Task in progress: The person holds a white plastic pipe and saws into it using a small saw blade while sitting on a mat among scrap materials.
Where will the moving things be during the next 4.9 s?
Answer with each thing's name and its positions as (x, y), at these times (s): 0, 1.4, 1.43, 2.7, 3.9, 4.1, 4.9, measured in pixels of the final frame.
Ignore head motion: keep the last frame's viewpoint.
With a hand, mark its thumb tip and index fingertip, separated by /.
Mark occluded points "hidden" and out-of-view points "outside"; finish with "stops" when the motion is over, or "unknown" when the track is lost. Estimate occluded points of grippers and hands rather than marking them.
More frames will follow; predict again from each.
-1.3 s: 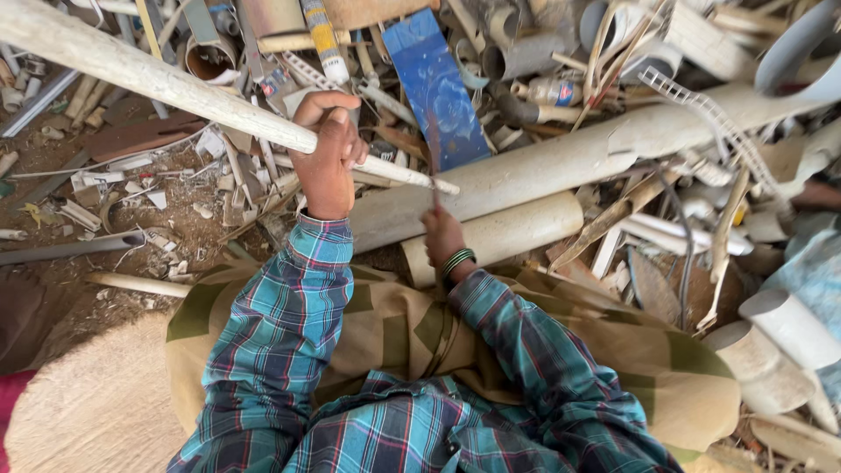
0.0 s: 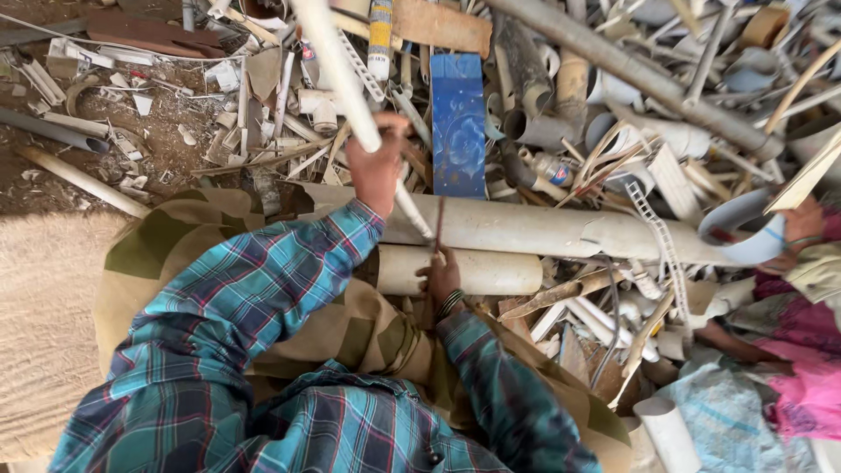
long white plastic pipe: (352, 102) (328, 107) (325, 104) (318, 108) (320, 115) (332, 117) (331, 122)
small rusty saw blade: (439, 223) (432, 210) (440, 212) (444, 219) (441, 219) (421, 199) (411, 202)
left hand: (401, 128)/(404, 121) (387, 110)/(395, 105) (385, 108)/(393, 103) (366, 94)/(371, 92) (372, 103)/(375, 98) (387, 114)/(391, 109) (376, 108)/(382, 107)
right hand: (435, 252)/(434, 241) (430, 243)/(431, 223) (433, 243)/(433, 226) (434, 242)/(435, 235) (433, 242)/(433, 233) (417, 248)/(423, 225) (414, 256)/(415, 231)

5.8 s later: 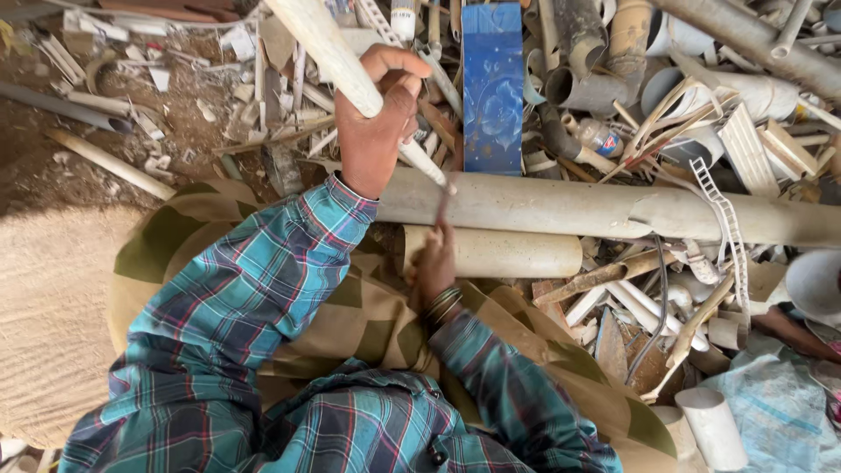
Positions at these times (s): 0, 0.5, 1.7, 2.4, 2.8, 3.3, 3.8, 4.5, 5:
small rusty saw blade: (444, 204) (453, 203) (453, 200) (433, 197) (439, 193) (451, 204) (441, 181) (453, 188) (446, 166)
right hand: (431, 233)/(435, 216) (440, 224)/(436, 224) (439, 224)/(434, 223) (419, 234)/(413, 225) (423, 235)/(415, 224) (432, 230)/(422, 225) (430, 228)/(418, 219) (440, 213)/(424, 211) (435, 211)/(421, 209)

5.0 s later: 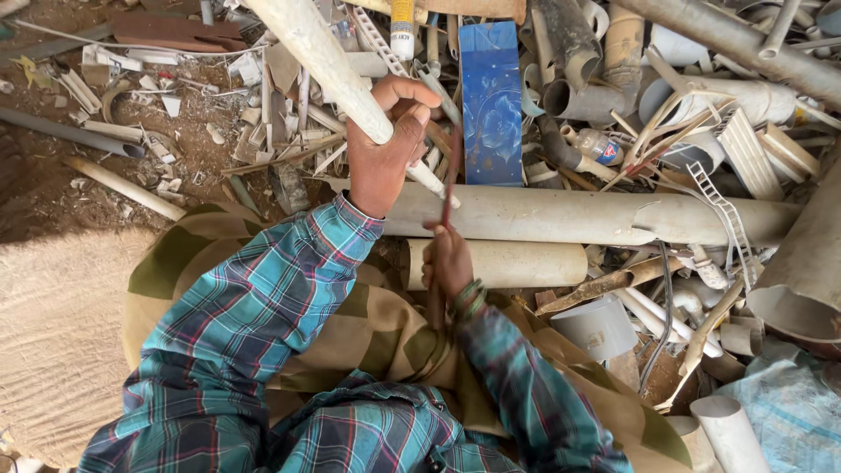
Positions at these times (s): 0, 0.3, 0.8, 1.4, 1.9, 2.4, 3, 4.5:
long white plastic pipe: (355, 101) (359, 99) (354, 101) (341, 104) (335, 100) (334, 99) (333, 99) (332, 89)
small rusty saw blade: (449, 187) (460, 211) (449, 196) (435, 214) (448, 217) (436, 207) (433, 206) (418, 188)
left hand: (428, 107)/(433, 103) (425, 100)/(432, 95) (423, 113)/(430, 105) (387, 101)/(392, 85) (384, 97)/(388, 79) (389, 98)/(393, 86) (389, 98)/(393, 85) (399, 88)/(397, 105)
right hand: (441, 230)/(427, 229) (444, 235)/(430, 236) (436, 233)/(423, 232) (419, 246)/(410, 239) (425, 248)/(417, 246) (424, 239)/(409, 236) (411, 255)/(401, 249) (410, 252)/(401, 235)

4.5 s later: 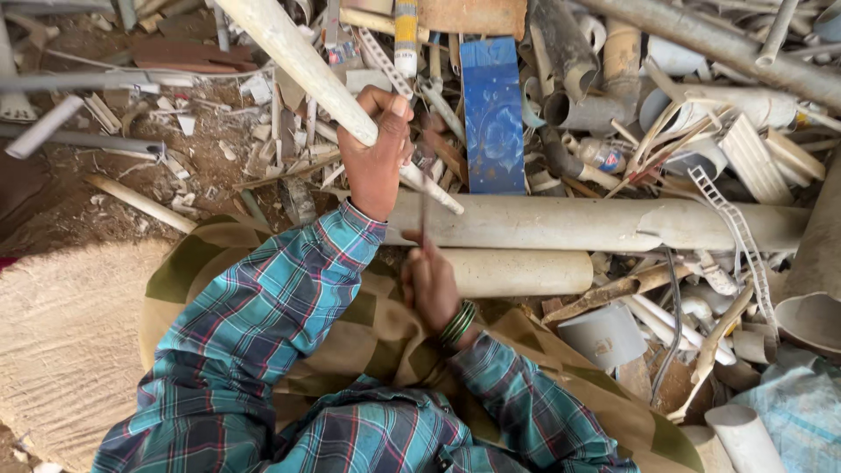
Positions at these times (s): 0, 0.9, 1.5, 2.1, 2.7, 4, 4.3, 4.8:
long white plastic pipe: (342, 105) (370, 125) (353, 117) (383, 116) (279, 89) (248, 91) (300, 105) (287, 109)
small rusty saw blade: (424, 197) (435, 237) (400, 264) (432, 254) (460, 245) (497, 222) (506, 203) (439, 197)
left hand: (402, 102)/(400, 117) (421, 118)/(428, 118) (403, 110)/(407, 105) (437, 129)/(433, 98) (445, 172)/(440, 146) (328, 79)/(294, 34) (381, 108)/(355, 72) (390, 116)/(381, 78)
right hand: (418, 258)/(409, 243) (433, 254)/(413, 255) (401, 291)/(406, 261) (473, 294)/(476, 267) (466, 276)/(472, 257) (488, 263)/(500, 253) (494, 246)/(496, 231) (422, 250)/(424, 245)

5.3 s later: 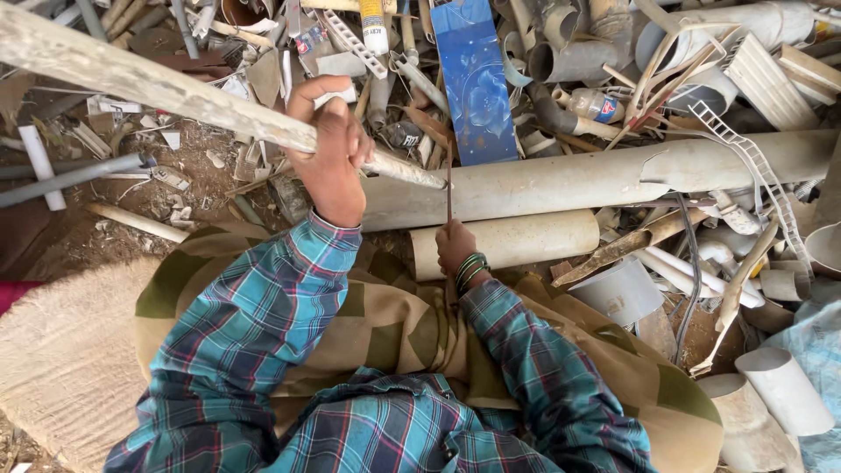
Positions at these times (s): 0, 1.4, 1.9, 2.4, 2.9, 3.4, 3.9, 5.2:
long white plastic pipe: (236, 116) (242, 117) (250, 122) (247, 107) (244, 99) (241, 101) (245, 121) (267, 132)
small rusty saw blade: (449, 187) (421, 176) (431, 173) (436, 173) (450, 184) (452, 186) (432, 176) (436, 169)
left hand: (339, 104)/(347, 92) (331, 104)/(338, 100) (357, 122)/(364, 118) (355, 114)/(364, 109) (357, 111)/(365, 107) (363, 123)/(371, 120) (360, 125)/(370, 121) (389, 157)/(404, 161)
right hand: (435, 229)/(439, 234) (423, 241)/(425, 235) (429, 226)/(426, 220) (432, 226)/(432, 223) (436, 226)/(438, 228) (445, 228)/(444, 231) (434, 228)/(434, 228) (440, 222)/(440, 217)

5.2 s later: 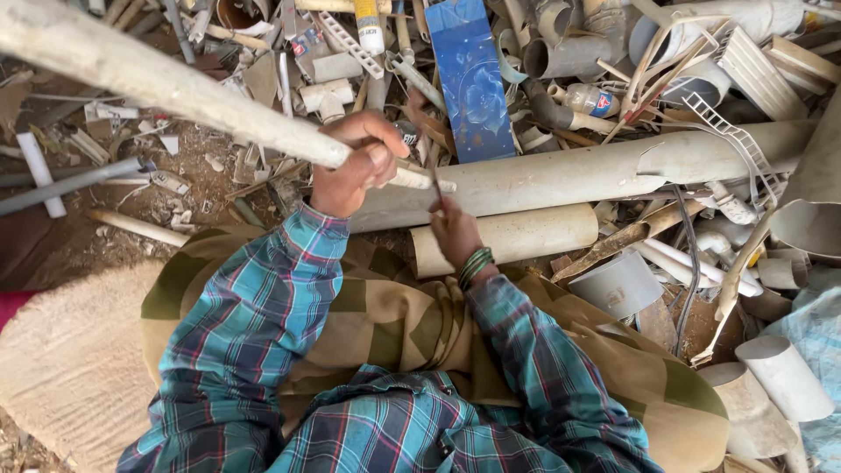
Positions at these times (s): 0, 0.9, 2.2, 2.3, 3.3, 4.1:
long white plastic pipe: (256, 122) (247, 90) (213, 105) (214, 113) (223, 113) (235, 114)
small rusty saw blade: (431, 160) (451, 179) (425, 163) (404, 166) (428, 174) (428, 170)
left hand: (381, 148)/(396, 151) (368, 121)/(383, 123) (286, 84)/(282, 75) (284, 90)/(279, 77) (314, 95)/(312, 87) (318, 97)/(318, 92)
right hand: (435, 213)/(435, 209) (442, 217)/(442, 221) (411, 217)/(412, 213) (405, 223)/(407, 213) (422, 209)/(423, 202) (427, 209)/(424, 205)

